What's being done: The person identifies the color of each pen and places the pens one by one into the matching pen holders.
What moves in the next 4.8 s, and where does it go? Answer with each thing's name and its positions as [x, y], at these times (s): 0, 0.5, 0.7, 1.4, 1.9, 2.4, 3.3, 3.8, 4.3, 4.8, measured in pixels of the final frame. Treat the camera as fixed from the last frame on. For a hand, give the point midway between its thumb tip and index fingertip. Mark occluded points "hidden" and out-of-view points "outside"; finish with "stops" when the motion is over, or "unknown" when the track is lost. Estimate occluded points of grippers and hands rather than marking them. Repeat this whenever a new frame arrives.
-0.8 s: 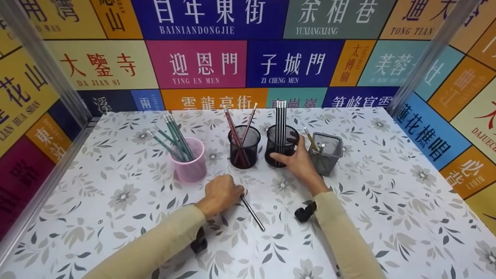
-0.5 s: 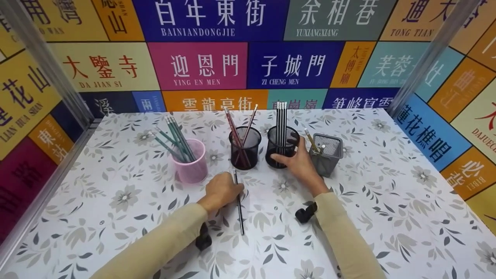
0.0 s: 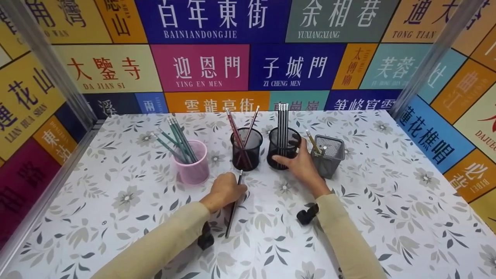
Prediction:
black striped pencil: [234, 204] [241, 201] [247, 189] [258, 142] [269, 111] [275, 114] [273, 125] [275, 130] [279, 131] hidden
left hand: [245, 186] [250, 185] [257, 174] [264, 128] [272, 103] [279, 101] [278, 113] [280, 118] [284, 125] [281, 127]

